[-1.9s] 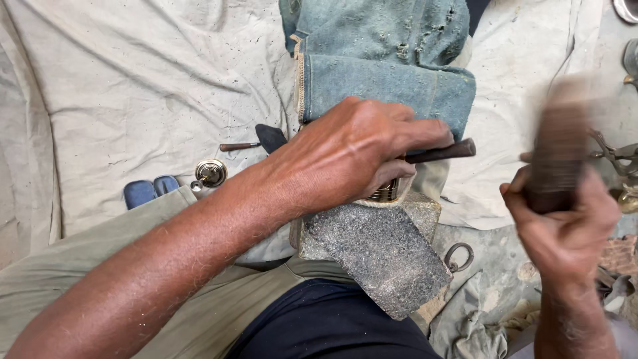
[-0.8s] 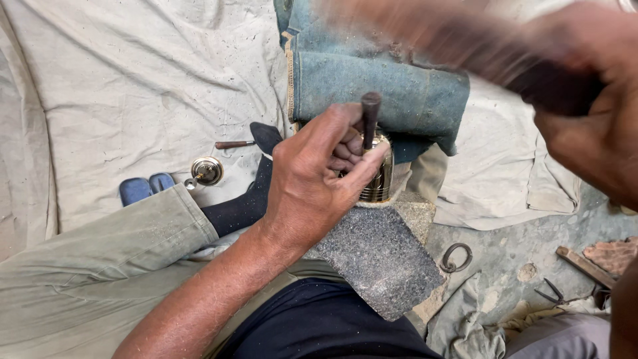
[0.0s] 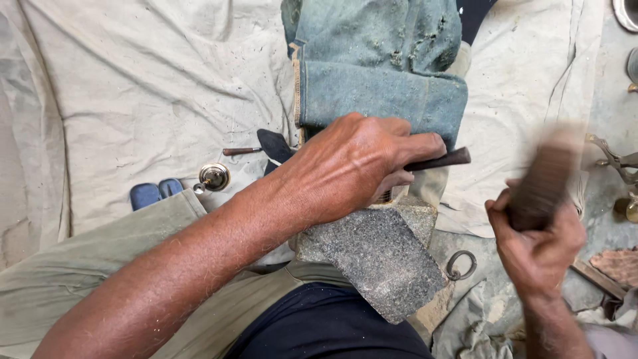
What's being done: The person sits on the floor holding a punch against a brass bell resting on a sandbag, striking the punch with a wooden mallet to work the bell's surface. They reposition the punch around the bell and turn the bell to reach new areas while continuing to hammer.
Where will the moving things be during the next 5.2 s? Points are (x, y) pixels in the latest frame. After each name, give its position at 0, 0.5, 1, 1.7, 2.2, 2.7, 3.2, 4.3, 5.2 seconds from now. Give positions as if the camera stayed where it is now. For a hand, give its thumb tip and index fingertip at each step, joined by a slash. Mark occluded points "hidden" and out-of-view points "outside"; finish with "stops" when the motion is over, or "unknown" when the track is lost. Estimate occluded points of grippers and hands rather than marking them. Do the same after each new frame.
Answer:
dark wooden mallet stick: (545, 182) (532, 233) (592, 84) (524, 85) (558, 188) (521, 194) (540, 234) (523, 101) (601, 67)
dark steel punch: (434, 162) (432, 202) (372, 109) (423, 118) (441, 155) (446, 148) (448, 185) (421, 123) (406, 100)
left hand: (408, 185)/(438, 148) (417, 184)/(436, 187) (388, 141)/(365, 125) (409, 155)/(412, 115) (419, 172)/(447, 144) (418, 170)/(458, 131) (434, 163)/(447, 174) (410, 151)/(423, 109) (404, 138)/(415, 82)
right hand: (495, 203)/(511, 188) (487, 212)/(503, 213) (527, 143)/(541, 126) (519, 140)/(528, 119) (485, 204)/(508, 188) (465, 214)/(484, 203) (486, 206)/(505, 207) (522, 158)/(539, 124) (530, 142)/(554, 104)

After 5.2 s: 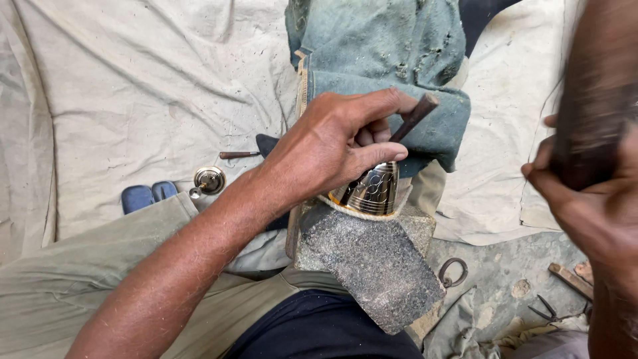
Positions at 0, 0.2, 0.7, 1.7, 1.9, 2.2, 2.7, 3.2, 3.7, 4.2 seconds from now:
dark wooden mallet stick: (598, 95) (548, 113) (490, 88) (561, 131) (601, 151) (504, 117) (502, 81) (576, 94) (561, 169) (517, 139)
dark steel punch: (411, 121) (417, 120) (390, 112) (432, 135) (427, 121) (438, 131) (405, 124) (428, 129) (412, 149) (386, 170)
left hand: (407, 158)/(420, 103) (404, 160)/(425, 104) (391, 147)/(392, 106) (423, 166)/(438, 119) (419, 157)/(428, 117) (425, 162)/(436, 124) (406, 153)/(401, 123) (426, 158)/(428, 127) (408, 187)/(411, 146) (393, 197)/(383, 161)
right hand: (528, 164)/(553, 128) (537, 172)/(553, 149) (547, 133)/(530, 95) (530, 197)/(550, 166) (528, 175)/(553, 151) (524, 168)/(525, 135) (535, 137)/(533, 97) (531, 155)/(546, 117) (527, 202)/(549, 169) (531, 194)/(547, 144)

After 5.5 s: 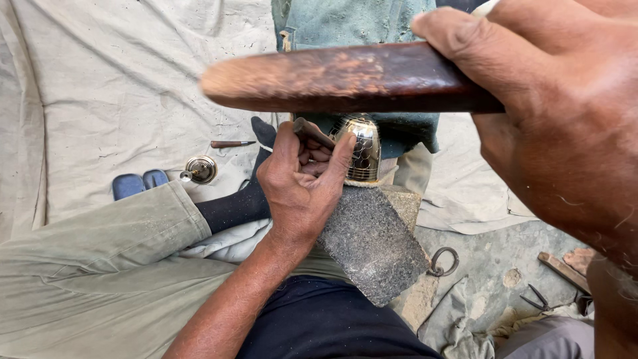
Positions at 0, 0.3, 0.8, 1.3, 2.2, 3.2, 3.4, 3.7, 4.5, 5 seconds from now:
dark wooden mallet stick: (369, 78) (341, 85) (510, 49) (543, 114) (528, 191) (508, 191) (514, 199) (542, 222) (530, 259) (541, 241)
dark steel punch: (315, 136) (327, 133) (351, 133) (403, 120) (422, 161) (403, 147) (406, 147) (410, 160) (403, 188) (344, 113)
left hand: (348, 139)/(324, 141) (356, 141)/(331, 139) (372, 140)/(357, 119) (397, 153)/(406, 113) (405, 144)/(429, 148) (392, 169)/(406, 133) (387, 168)/(404, 134) (387, 148)/(418, 138) (399, 181)/(399, 181) (352, 139)/(357, 106)
right hand: (458, 79)/(434, 25) (435, 79)/(409, 19) (496, 108)/(515, 79) (483, 170)/(497, 147) (463, 220)/(468, 216) (454, 223)/(477, 199) (442, 230)/(457, 218) (458, 228)/(486, 214) (459, 224)/(487, 224) (476, 212)/(495, 209)

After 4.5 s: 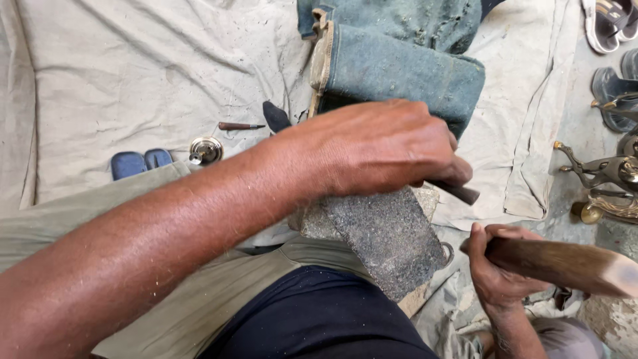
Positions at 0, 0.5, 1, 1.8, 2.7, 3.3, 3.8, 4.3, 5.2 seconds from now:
dark wooden mallet stick: (553, 263) (566, 246) (419, 286) (467, 289) (507, 198) (497, 9) (494, 28) (528, 34) (611, 87)
dark steel punch: (449, 187) (410, 106) (372, 120) (370, 163) (384, 78) (381, 65) (406, 65) (419, 71) (440, 103)
left hand: (447, 181)/(443, 180) (413, 135)/(429, 100) (379, 150)/(374, 122) (388, 189)/(385, 164) (394, 113)/(388, 85) (398, 93)/(387, 57) (412, 100)/(406, 54) (417, 108)/(415, 60) (425, 135)/(440, 91)
right hand: (485, 225)/(514, 227) (504, 215)/(524, 212) (401, 251)/(404, 210) (444, 356)/(439, 339) (474, 203)/(510, 179) (549, 53)/outside (543, 46)/outside (560, 80)/(552, 25) (542, 124)/(574, 87)

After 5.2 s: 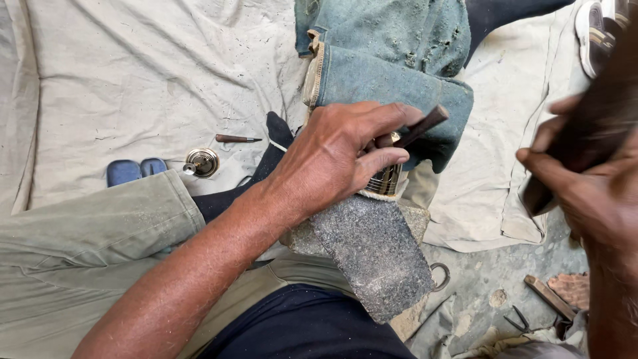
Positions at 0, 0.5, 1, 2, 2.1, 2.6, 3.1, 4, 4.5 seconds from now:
dark wooden mallet stick: (593, 120) (589, 151) (561, 168) hidden hidden hidden hidden hidden hidden
dark steel punch: (417, 130) (424, 136) (421, 154) (347, 226) (345, 221) (341, 200) (347, 192) (331, 189) (333, 189)
left hand: (403, 160)/(416, 118) (408, 163)/(428, 123) (412, 175)/(434, 138) (351, 211)/(359, 196) (346, 210)/(360, 192) (348, 202)/(353, 182) (351, 203)/(351, 185) (348, 197)/(348, 182) (346, 194)/(349, 181)
right hand: (526, 153)/(555, 119) (528, 158)/(551, 129) (513, 179)/(530, 165) (361, 178)/(400, 128) (384, 194)/(410, 122) (384, 189)/(408, 100) (379, 189)/(391, 93) (382, 177)/(414, 111) (388, 179)/(390, 103)

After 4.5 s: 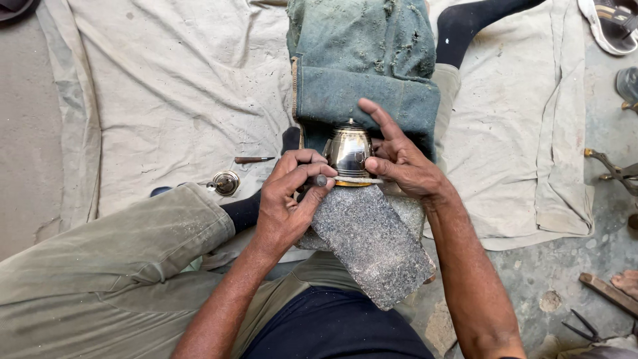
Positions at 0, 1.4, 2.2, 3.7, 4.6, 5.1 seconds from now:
dark wooden mallet stick: hidden (521, 144) (482, 178) (489, 15) (513, 162) (507, 187)
dark steel punch: (318, 182) (391, 100) (412, 136) (333, 94) (407, 134) (405, 123)
left hand: (330, 185)/(331, 173) (381, 131)/(396, 87) (408, 124)/(420, 129) (354, 117)/(338, 92) (389, 140)/(408, 124) (386, 136)/(410, 117)
right hand: (365, 167)/(364, 103) (451, 195)/(472, 173) (449, 189)/(459, 184) (467, 59)/(472, 27) (458, 205)/(469, 194) (445, 209)/(452, 206)

